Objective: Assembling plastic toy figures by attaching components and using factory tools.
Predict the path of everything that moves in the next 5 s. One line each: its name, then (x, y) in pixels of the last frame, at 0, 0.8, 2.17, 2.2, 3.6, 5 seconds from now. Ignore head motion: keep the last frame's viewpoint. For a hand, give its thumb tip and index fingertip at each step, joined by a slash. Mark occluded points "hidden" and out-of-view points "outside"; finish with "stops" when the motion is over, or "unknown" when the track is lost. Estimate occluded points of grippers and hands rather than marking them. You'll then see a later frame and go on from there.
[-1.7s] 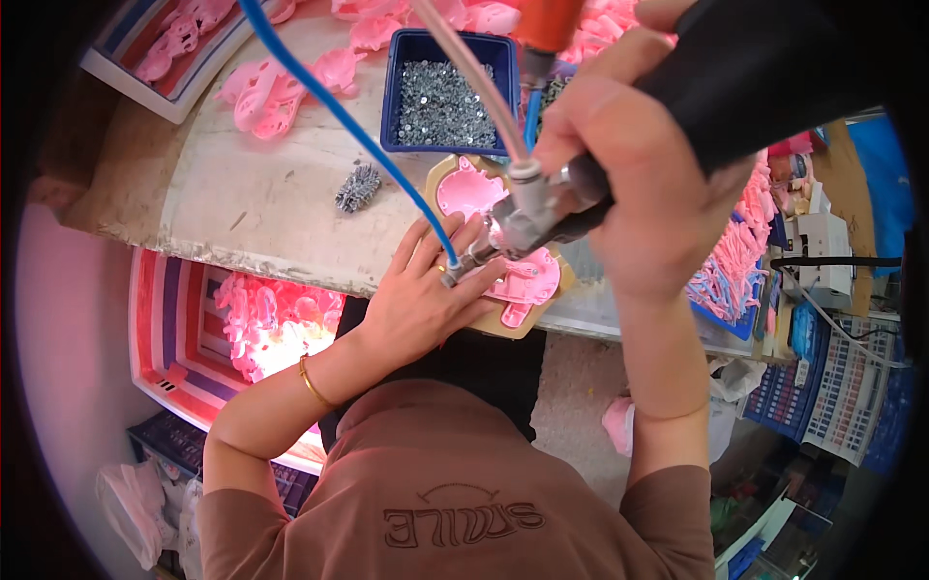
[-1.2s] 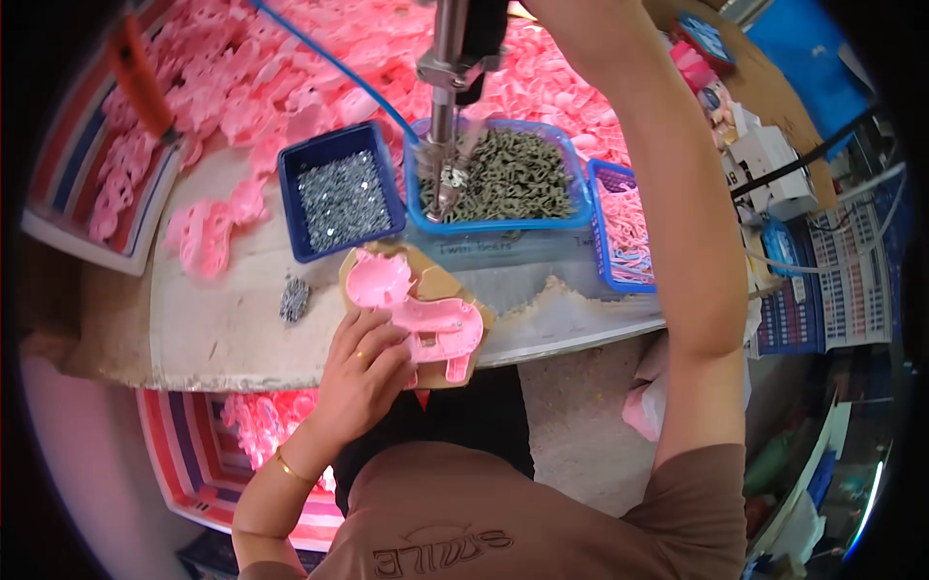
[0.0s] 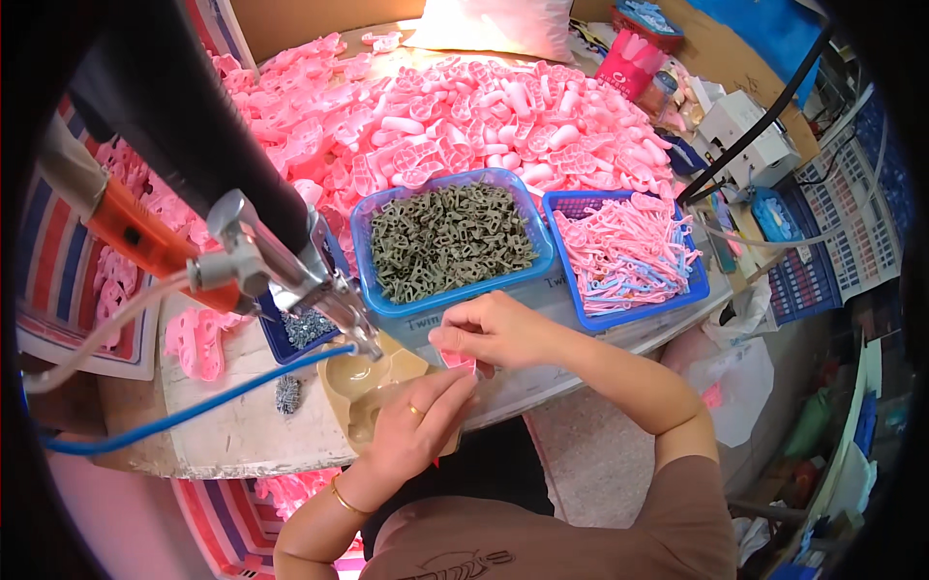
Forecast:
pink toy body shell: (193, 341) (193, 341) (187, 341) (186, 343) (398, 397) (400, 392)
pink toy leg piece: (459, 357) (429, 417) (443, 425) (443, 427) (437, 435) (437, 435)
pink toy leg piece: hidden (404, 108) (405, 426) (406, 427) hidden hidden
left hand: (467, 403)/(475, 374) (425, 458)/(436, 445) (218, 344)/(186, 328) (216, 346)/(186, 330) (419, 429)/(391, 391) (429, 425)/(404, 382)
right hand: (433, 342)/(460, 359) (415, 122)/(420, 115) (407, 413)/(390, 398) (407, 413)/(390, 398) (463, 422)/(432, 370) (456, 423)/(434, 373)

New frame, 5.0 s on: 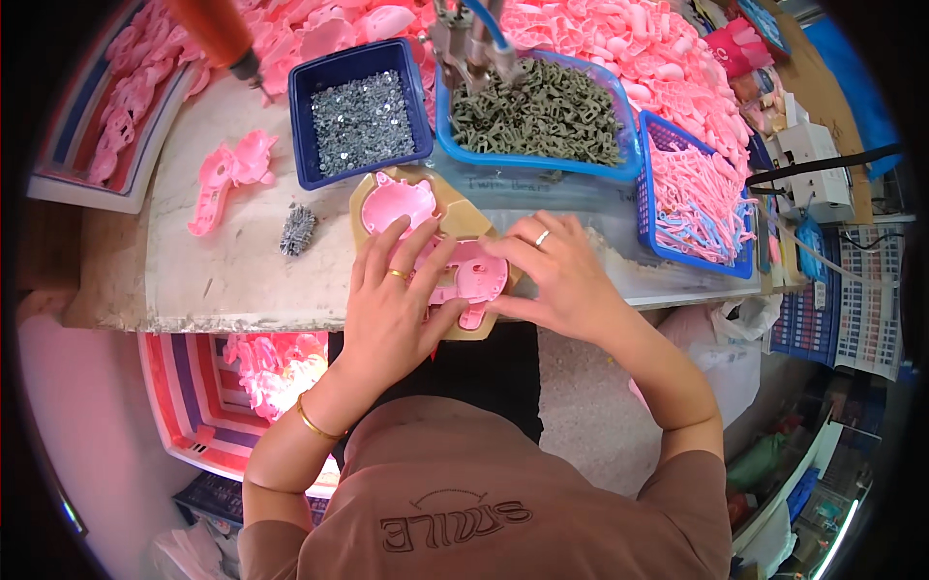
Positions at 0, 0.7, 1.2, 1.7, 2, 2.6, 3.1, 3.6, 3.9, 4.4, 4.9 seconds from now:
small gray plastic clip: hidden hidden (548, 100) (526, 166) (487, 215) (472, 233) (475, 236) (465, 244) (452, 263) (410, 267) (416, 271)
thin pink lever with ring: hidden hidden hidden hidden hidden (700, 157) (497, 243) (487, 251) (471, 268) (427, 277) (433, 278)
left hand: (458, 304)/(449, 245) (451, 304)/(445, 246) (448, 285)/(443, 239) (479, 244)/(473, 190) (475, 221)/(475, 207) (449, 227)/(463, 218) (461, 227)/(464, 236) (450, 234)/(457, 241) (442, 247)/(453, 248) (384, 260)/(384, 243) (417, 298)/(413, 280)
right hand: (489, 309)/(487, 243) (550, 90)/(558, 89) (553, 107)/(546, 97) (531, 165)/(528, 165) (568, 178)/(563, 175) (687, 148)/(687, 143) (500, 247)/(504, 228) (491, 256)/(497, 247) (478, 275)/(473, 258) (440, 278)/(440, 270) (436, 278)/(438, 267)

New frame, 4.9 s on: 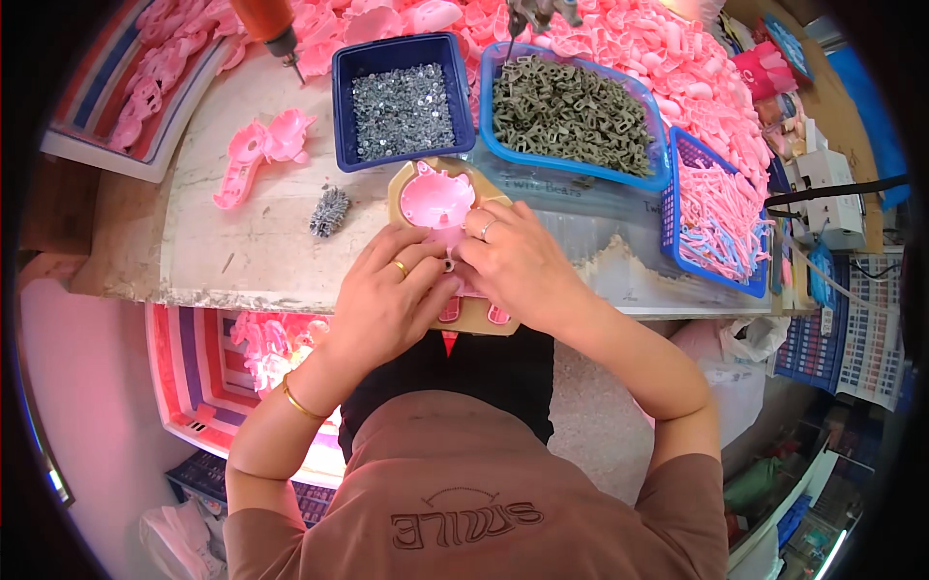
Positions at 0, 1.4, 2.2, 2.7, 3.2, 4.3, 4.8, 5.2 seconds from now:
orange electric screwdriver: (267, 20) (267, 20) outside (465, 8) (546, 32) (626, 127) (628, 132) (628, 144)
pink toy body shell: (453, 246) (459, 250) (468, 253) (468, 253) (468, 253) (474, 257) stops
thin pink lever with ring: (464, 270) hidden (486, 262) stops
small silver screw: hidden hidden hidden (460, 176) hidden (512, 255) (512, 256) hidden
left hand: (446, 288)/(444, 270) (447, 289)/(437, 270) (392, 142)/(378, 139) (444, 187)/(429, 176) (475, 227)/(463, 210) (495, 280)/(483, 255) stops
right hand: (465, 270)/(469, 259) (395, 190)/(407, 110) (382, 6)/outside (393, 16)/(389, 26) (436, 71)/(416, 61) (521, 183)/(516, 163) (522, 187)/(517, 162) (518, 197)/(522, 189)

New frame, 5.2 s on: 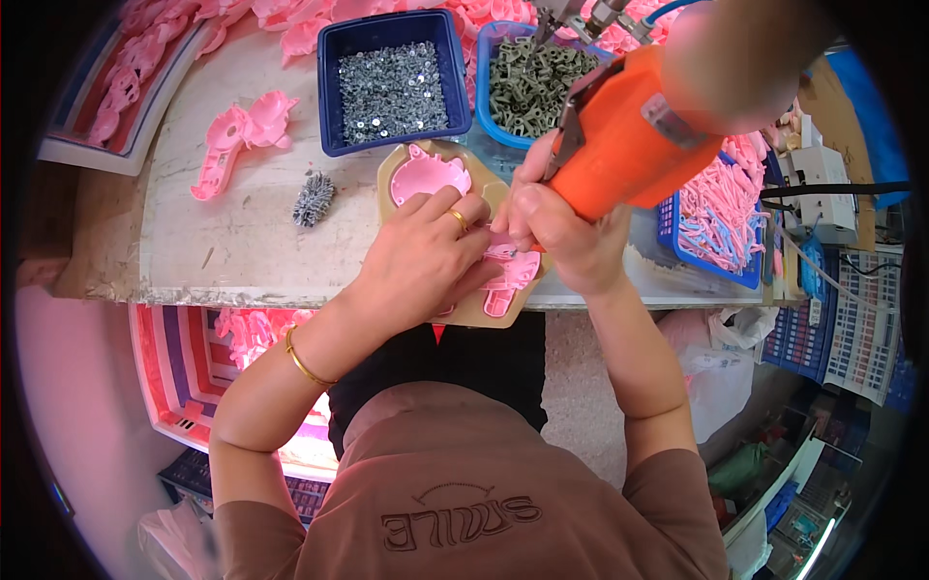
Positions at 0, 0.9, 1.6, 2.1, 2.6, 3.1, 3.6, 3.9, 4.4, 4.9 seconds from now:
black pneumatic screwdriver: (588, 17) (588, 17) (637, 28) (642, 52) (652, 42) outside (542, 2) stops
orange electric screwdriver: (636, 133) outside stops
pink toy leg piece: (496, 302) (496, 302) (496, 302) (496, 302) (496, 302) (516, 310) hidden hidden hidden hidden
pink toy leg piece: hidden hidden hidden hidden hidden hidden (673, 153) (683, 156) (603, 244) (505, 266)
small gray plastic clip: (434, 248) (434, 248) (434, 248) (434, 248) (444, 252) (453, 256) hidden hidden hidden hidden
left hand: (492, 270)/(477, 244) (449, 291)/(453, 251) (458, 294)/(445, 265) (450, 296)/(439, 285) (454, 294)/(460, 262) (445, 302)/(448, 280) (251, 402)/(239, 348) (412, 364)/(431, 317) (559, 274)/(587, 242) (482, 327)/(500, 292)

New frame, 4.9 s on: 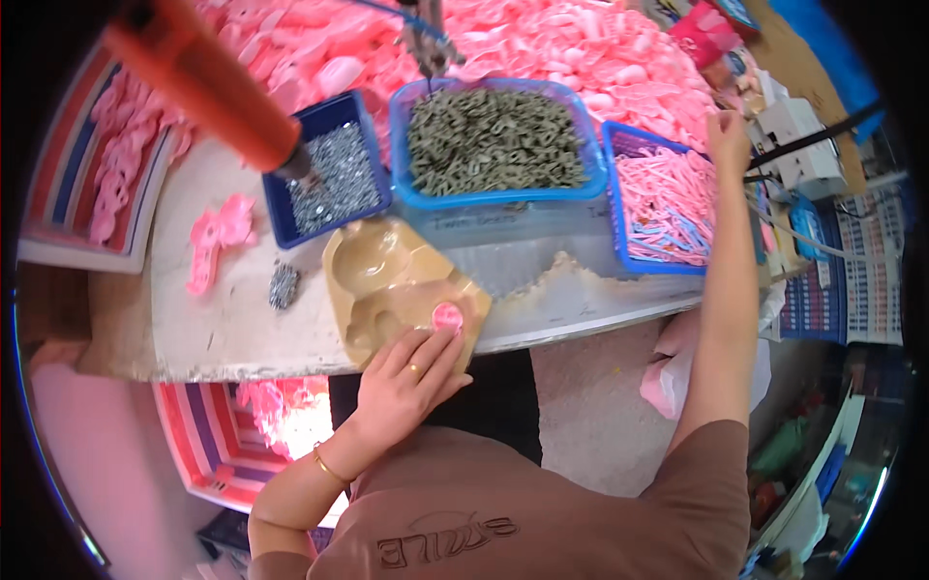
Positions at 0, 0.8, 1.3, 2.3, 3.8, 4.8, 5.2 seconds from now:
pink toy body shell: (215, 236) (215, 236) (202, 300) (403, 307) stops
pink toy leg piece: (447, 320) (442, 356) stops
pink toy leg piece: hidden (399, 338) (390, 349) (393, 362) stops
small gray plastic clip: hidden hidden hidden hidden hidden (503, 144) (452, 259)
left hand: (446, 377)/(452, 343) (321, 345)/(309, 332) (254, 325)/(235, 330) (410, 363)/(368, 277) unknown
right hand: (706, 111)/(710, 115) (397, 331)/(385, 311) (377, 330)/(368, 310) (452, 336)/(432, 271) (462, 343)/(446, 292) (502, 144)/(500, 146) (483, 255)/(471, 259)

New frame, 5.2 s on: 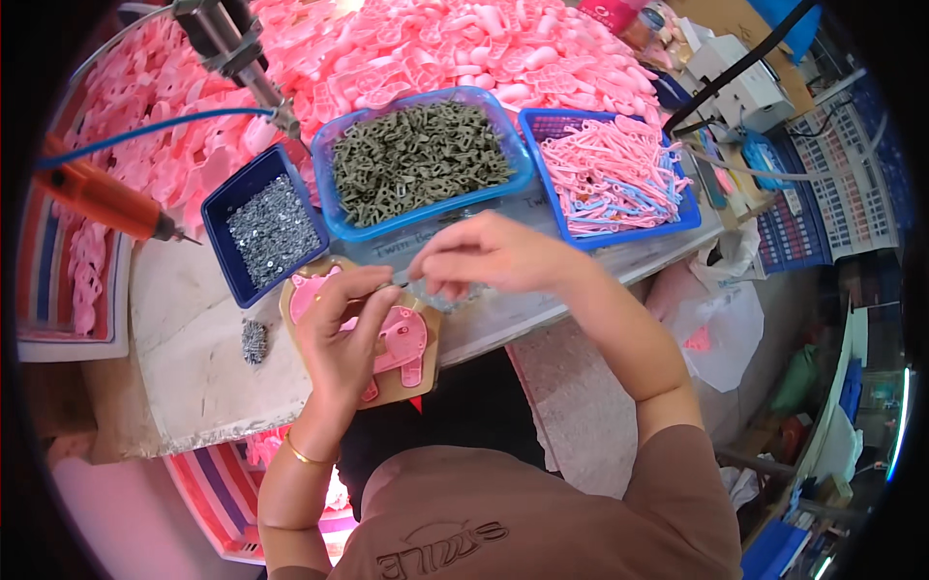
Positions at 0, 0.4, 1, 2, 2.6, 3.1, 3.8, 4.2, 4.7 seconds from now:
orange electric screwdriver: (102, 196) (102, 196) (102, 196) (102, 196) (102, 196) (102, 196) (102, 196) (102, 196) (195, 153)
pink toy body shell: (366, 326) (366, 326) (366, 326) (366, 326) (366, 326) (354, 336) (344, 337) (301, 355) (248, 384)
small gray plastic clip: (401, 278) (385, 305) (397, 291) (388, 319) (354, 342) (357, 343) (346, 348) (339, 351) (339, 351)
thin pink lever with ring: hidden (613, 151) (427, 282) (407, 318) (370, 346) (376, 343) (387, 331) (363, 343) (363, 343)
left hand: (395, 293)/(392, 273) (372, 307)/(372, 293) (371, 279)/(385, 289) (370, 306)/(383, 316) (303, 329)/(307, 325) (370, 383)/(359, 356) (367, 385)/(356, 352) (352, 362)/(336, 335) (318, 240)/(315, 225)
right hand: (429, 268)/(421, 274) (614, 158)/(619, 144) (453, 271)/(465, 258) (426, 326)/(400, 311) (374, 354)/(368, 339) (382, 348)/(374, 336) (409, 333)/(417, 322) (154, 269)/(138, 181) (110, 253)/(108, 180)

